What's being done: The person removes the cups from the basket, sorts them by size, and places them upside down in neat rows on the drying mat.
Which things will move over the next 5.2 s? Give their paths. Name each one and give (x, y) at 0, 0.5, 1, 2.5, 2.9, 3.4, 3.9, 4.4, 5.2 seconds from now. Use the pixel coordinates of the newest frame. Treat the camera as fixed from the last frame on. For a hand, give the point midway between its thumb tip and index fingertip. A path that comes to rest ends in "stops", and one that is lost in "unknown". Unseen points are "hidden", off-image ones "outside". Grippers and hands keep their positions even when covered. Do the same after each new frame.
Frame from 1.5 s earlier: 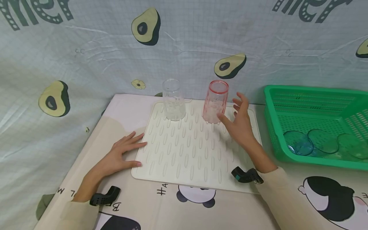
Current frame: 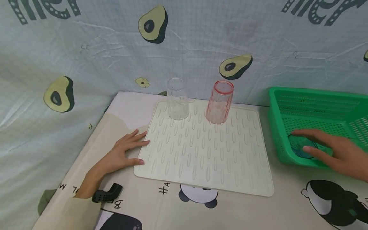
blue glass cup: (302, 144) (301, 143) (301, 140) (302, 136) (304, 129) (305, 119) (295, 115) (270, 119) (228, 134)
right hand: (297, 140) (293, 139) (290, 138) (294, 132) (303, 126) (312, 114) (304, 115) (281, 120) (237, 135)

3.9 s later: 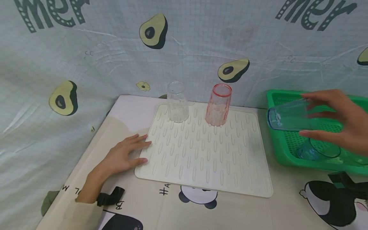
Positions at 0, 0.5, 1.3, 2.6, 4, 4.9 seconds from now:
blue glass cup: (290, 116) (266, 120) (226, 135) (214, 142) (213, 126) (181, 118)
left hand: (147, 151) (161, 140) (200, 137) (207, 141) (167, 138) (143, 157)
right hand: (299, 116) (277, 121) (235, 136) (215, 143) (215, 131) (182, 122)

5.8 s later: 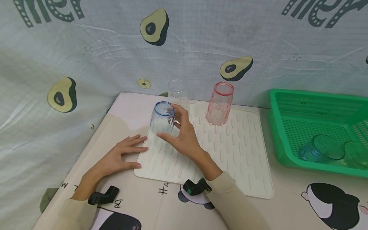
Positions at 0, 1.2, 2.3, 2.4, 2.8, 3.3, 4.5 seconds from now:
blue glass cup: (163, 119) (162, 130) stops
right hand: (163, 120) (161, 131) (161, 132) (162, 132) (162, 132) (163, 132) (169, 121)

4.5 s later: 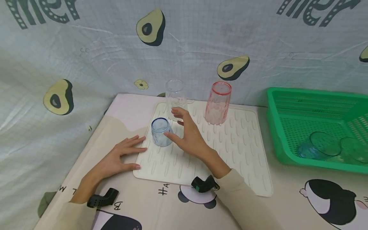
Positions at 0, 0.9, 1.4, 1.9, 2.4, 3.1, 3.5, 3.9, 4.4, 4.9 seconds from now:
blue glass cup: (319, 146) (319, 146) (319, 146) (319, 146) (319, 146) (319, 146) (315, 147) (315, 146) (315, 139) (311, 132)
right hand: (167, 121) (230, 116) (271, 117) (303, 122) (317, 130) (312, 140) (309, 146) (309, 146) (313, 136) (313, 128)

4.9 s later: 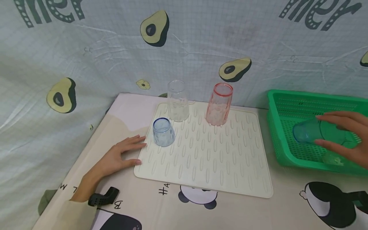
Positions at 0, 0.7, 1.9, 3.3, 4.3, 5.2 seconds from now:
blue glass cup: (314, 132) hidden (240, 154) (229, 158) (224, 161) (230, 141)
left hand: (141, 154) (138, 134) (211, 152) (212, 150) (214, 150) (150, 130)
right hand: (313, 130) (296, 128) (241, 154) (233, 157) (223, 163) (226, 143)

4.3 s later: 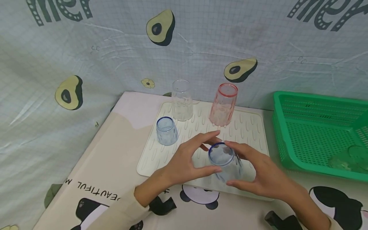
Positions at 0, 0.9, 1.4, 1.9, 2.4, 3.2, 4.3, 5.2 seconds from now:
blue glass cup: (225, 162) (228, 142) (221, 126) (209, 120) (200, 123) (195, 131) (194, 134) (194, 135)
left hand: (216, 151) (153, 128) (148, 135) (149, 142) (149, 145) unknown
right hand: (226, 164) (229, 144) (223, 129) (211, 123) (202, 125) (195, 132) (194, 135) (194, 137)

